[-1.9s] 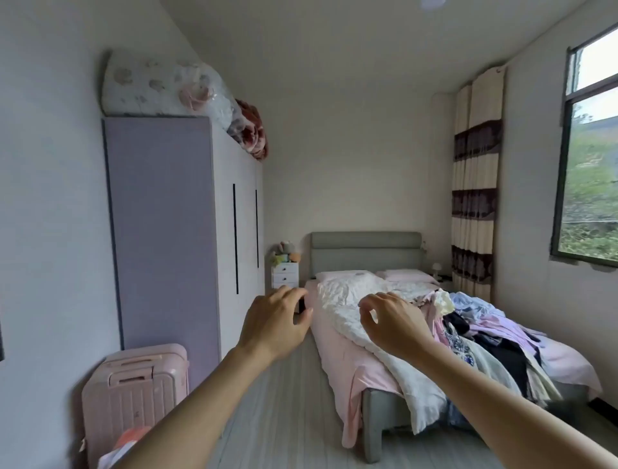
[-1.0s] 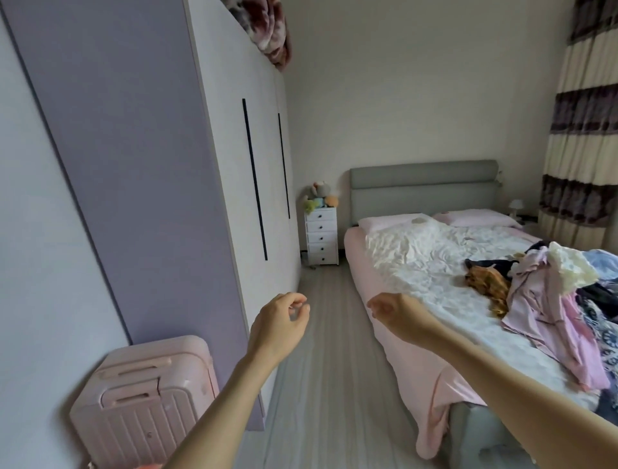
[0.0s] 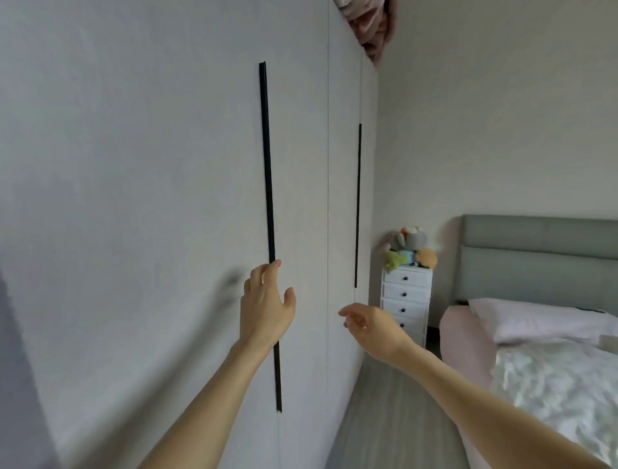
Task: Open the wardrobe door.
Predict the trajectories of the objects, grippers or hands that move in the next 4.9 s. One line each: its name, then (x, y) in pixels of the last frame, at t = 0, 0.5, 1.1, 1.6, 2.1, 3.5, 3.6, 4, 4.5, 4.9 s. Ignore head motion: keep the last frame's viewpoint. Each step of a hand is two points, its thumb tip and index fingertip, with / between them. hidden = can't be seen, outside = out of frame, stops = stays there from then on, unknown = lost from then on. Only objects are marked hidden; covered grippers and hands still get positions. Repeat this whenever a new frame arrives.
wardrobe door with long black handle: (164, 232) (164, 232) (199, 248) (303, 308) (263, 426) (259, 143) stops
plain wardrobe door without handle: (302, 232) (302, 232) (302, 232) (302, 232) (302, 232) (310, 168) (324, 174) (386, 189) (407, 180) (404, 167)
left hand: (287, 284)/(276, 256) (277, 241)/(265, 221) (299, 242)/(300, 233) (421, 295)/(411, 280) outside/(570, 427) (296, 187)/(278, 168) (312, 189)/(303, 171) (395, 195)/(408, 163) (423, 200)/(443, 163) (418, 200)/(426, 171)
right hand: (349, 316)/(337, 312) (294, 246)/(282, 230) (301, 261)/(285, 245) (411, 320)/(406, 291) outside (314, 207)/(303, 183) (328, 211)/(318, 189) (402, 201)/(391, 185) (436, 196)/(439, 176) (442, 196)/(442, 177)

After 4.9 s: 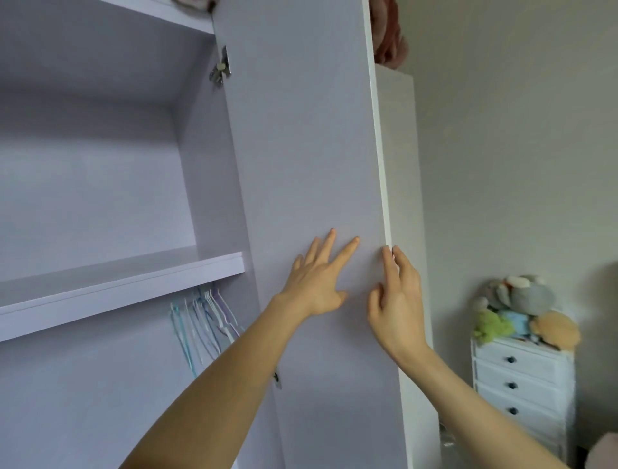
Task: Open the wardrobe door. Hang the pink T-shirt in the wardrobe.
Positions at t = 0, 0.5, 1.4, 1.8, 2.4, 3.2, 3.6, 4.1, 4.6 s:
plain wardrobe door without handle: (314, 232) (300, 325) stops
left hand: (344, 290)/(357, 235) outside/(46, 461) unknown
right hand: (384, 287)/(387, 248) outside/(131, 457) unknown

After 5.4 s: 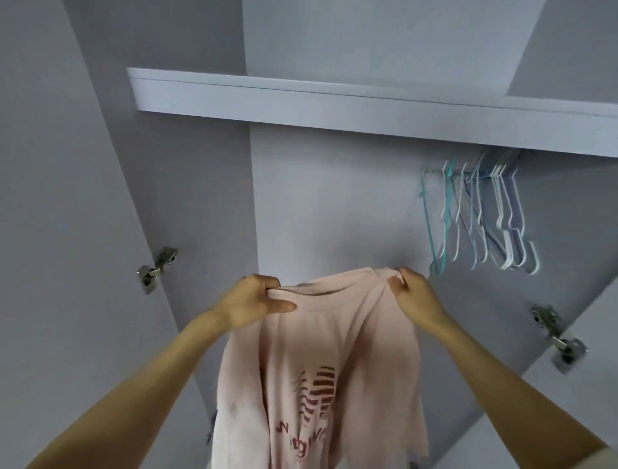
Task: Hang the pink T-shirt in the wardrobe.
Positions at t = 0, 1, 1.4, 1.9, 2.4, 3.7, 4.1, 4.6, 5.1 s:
pale pink printed T-shirt: (323, 372) (331, 327) (318, 375) (253, 406) (218, 411) (225, 366) (194, 387) (210, 369) (236, 348)
white wire hanger: hidden (448, 196) (376, 229) (321, 337) (291, 245) (232, 254) (225, 263) (221, 268) (273, 242)
left hand: (295, 305)/(273, 306) (348, 238)/(336, 257) (319, 284)/(322, 290) (251, 325)/(258, 333) (200, 326)/(221, 321) (172, 284)/(182, 276) (160, 247)/(159, 244) (133, 227)/(136, 229) (109, 292)/(118, 282)
right hand: (393, 281)/(380, 279) (468, 224)/(464, 206) (412, 267)/(401, 253) (321, 318)/(335, 329) (328, 245)/(327, 268) (287, 244)/(291, 266) (257, 276)/(251, 291) (264, 279)/(250, 299) (299, 216)/(291, 217)

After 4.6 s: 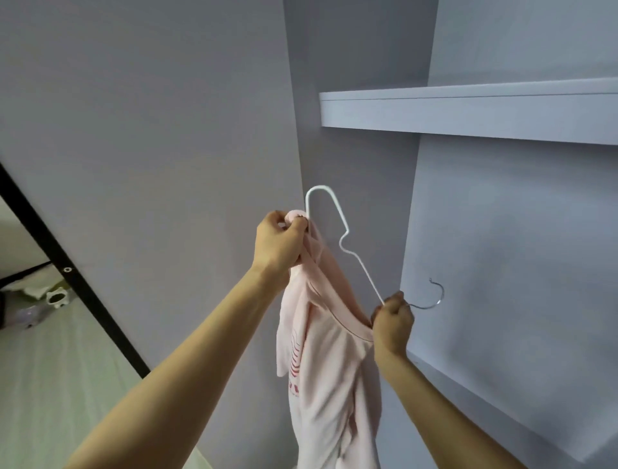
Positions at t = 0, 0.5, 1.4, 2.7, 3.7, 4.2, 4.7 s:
pale pink printed T-shirt: (328, 358) (355, 350) (375, 377) (386, 363) (362, 359) (351, 363) (346, 370)
white wire hanger: (357, 271) (414, 259) (405, 271) (442, 270) (384, 245) (335, 259) (337, 257)
left hand: (296, 221)/(298, 223) (272, 266)/(279, 260) (302, 308)/(290, 277) (312, 269)/(327, 241) (318, 252)/(325, 254) (327, 260)/(332, 264) (327, 255)/(333, 256)
right hand: (397, 293)/(378, 309) (451, 236)/(442, 235) (435, 247)/(424, 242) (467, 242)/(457, 240) (457, 273)/(451, 266) (431, 277)/(432, 278) (443, 289)/(445, 293)

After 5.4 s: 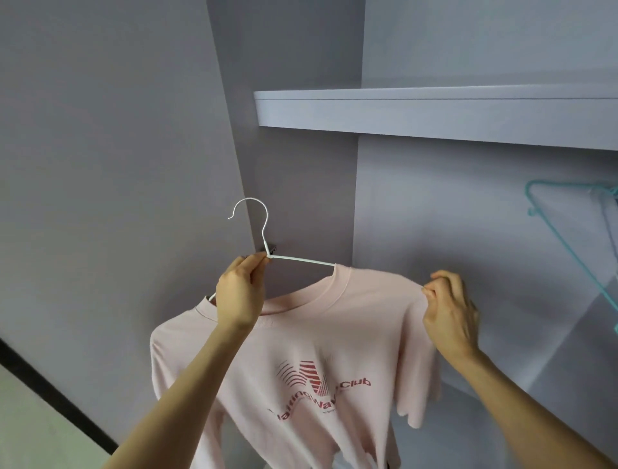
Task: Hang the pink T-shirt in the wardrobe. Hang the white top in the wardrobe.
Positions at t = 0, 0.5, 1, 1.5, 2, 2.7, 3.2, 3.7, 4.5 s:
pale pink printed T-shirt: (299, 367) (305, 371) (324, 359) (356, 305) (331, 252) (318, 259) (301, 244) stops
white wire hanger: (269, 257) (314, 267) (321, 252) (343, 203) (334, 161) (331, 167) stops
left hand: (260, 260)/(265, 258) (306, 266)/(309, 264) (318, 249)/(324, 252) (299, 199)/(303, 175) (288, 160)/(284, 110) (285, 177)/(282, 131) (232, 308)/(233, 285) outside unknown
right hand: (431, 294)/(428, 297) (372, 287)/(367, 279) (401, 298)/(409, 305) (401, 245)/(402, 262) (366, 210)/(367, 197) (326, 222)/(334, 204) (284, 319)/(273, 314) outside unknown

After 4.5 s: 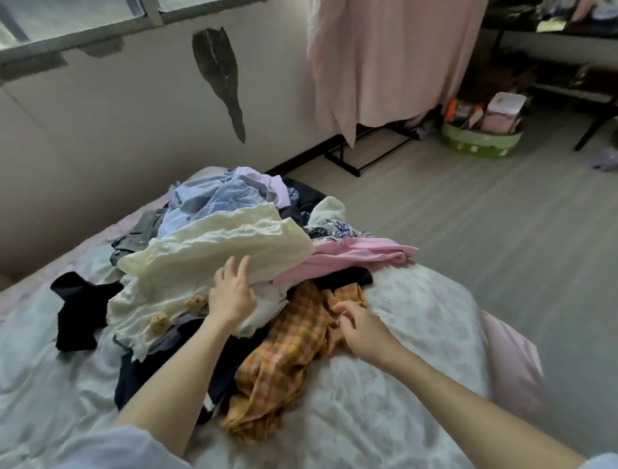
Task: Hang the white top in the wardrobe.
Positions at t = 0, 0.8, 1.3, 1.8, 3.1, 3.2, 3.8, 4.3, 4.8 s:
cream white top with bear decorations: (208, 261) (217, 275) (507, 439) hidden hidden hidden hidden hidden hidden
left hand: (247, 285)/(244, 252) (273, 242)/(277, 244) (505, 327)/(521, 333) outside unknown
right hand: (340, 312)/(329, 306) (315, 281)/(307, 287) (590, 375)/(583, 330) unknown

